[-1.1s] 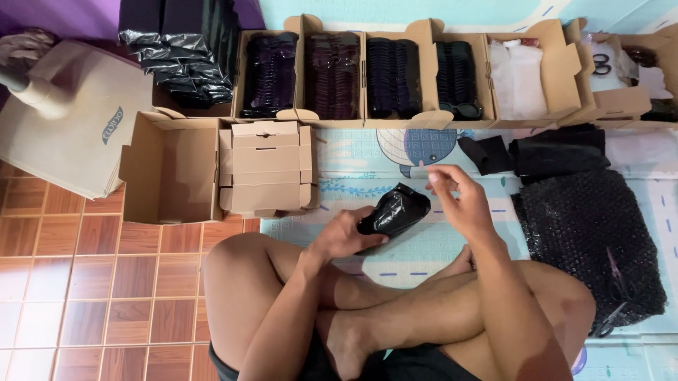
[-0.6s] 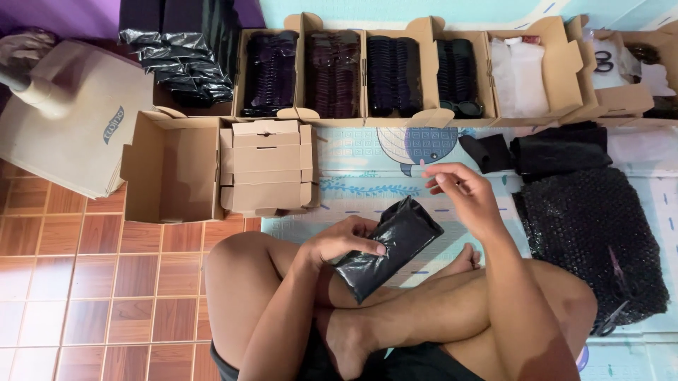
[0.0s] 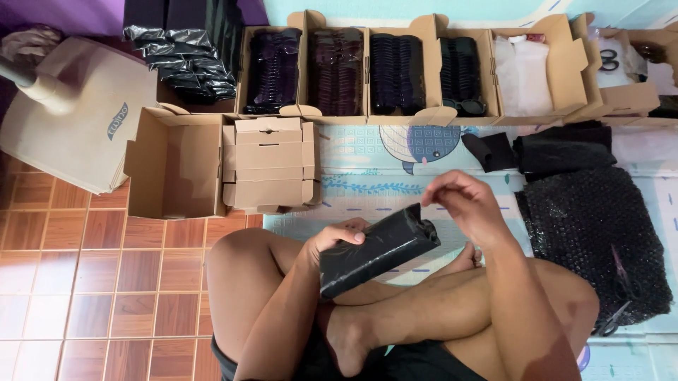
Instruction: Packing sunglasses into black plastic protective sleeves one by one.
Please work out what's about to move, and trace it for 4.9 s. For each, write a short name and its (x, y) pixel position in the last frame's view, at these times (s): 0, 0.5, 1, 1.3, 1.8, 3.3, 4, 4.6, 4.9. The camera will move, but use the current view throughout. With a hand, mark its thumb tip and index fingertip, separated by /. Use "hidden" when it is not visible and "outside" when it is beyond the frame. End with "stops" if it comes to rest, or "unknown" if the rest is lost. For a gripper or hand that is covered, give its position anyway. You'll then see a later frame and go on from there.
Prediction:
black plastic-wrapped sunglasses package: (377, 250) (396, 209) (396, 204) (401, 203) (400, 224) (383, 226) (384, 234) (391, 230) (401, 200)
left hand: (363, 241)/(369, 243) (398, 234)/(388, 211) (395, 224)/(381, 200) (394, 223)/(385, 200) (398, 236)/(396, 224) (377, 216)/(383, 224) (378, 219)/(384, 230) (379, 226)/(393, 225) (400, 225)/(398, 206)
right hand: (439, 193)/(429, 188) (400, 195)/(420, 170) (401, 194)/(421, 165) (400, 196)/(411, 172) (428, 180)/(421, 175) (433, 199)/(431, 192) (438, 209)/(434, 209) (466, 169)/(458, 177) (418, 199)/(421, 174)

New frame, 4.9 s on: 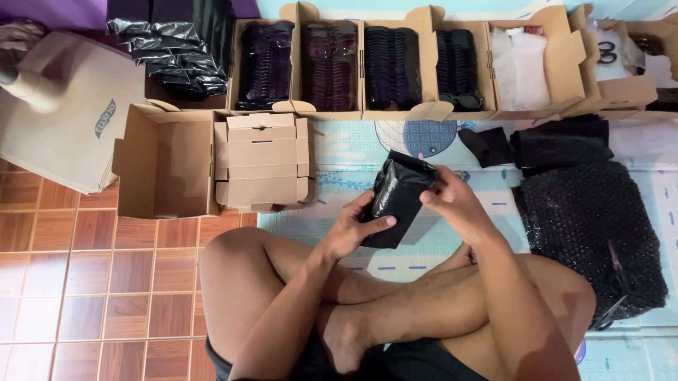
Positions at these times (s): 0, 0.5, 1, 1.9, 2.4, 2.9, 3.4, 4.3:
black plastic-wrapped sunglasses package: (397, 198) (398, 205) (363, 190) (299, 152) (193, 173) outside outside outside
left hand: (396, 224)/(394, 203) (398, 221)/(393, 190) (350, 182)/(352, 185) (310, 174)/(286, 154) (186, 200)/(173, 183) (95, 19)/outside outside outside
right hand: (414, 196)/(417, 171) (413, 193)/(418, 166) (390, 201)/(385, 196) (383, 198)/(389, 187) (347, 204)/(375, 197) (347, 200)/(376, 190) (348, 195)/(379, 183) (349, 194)/(380, 183)

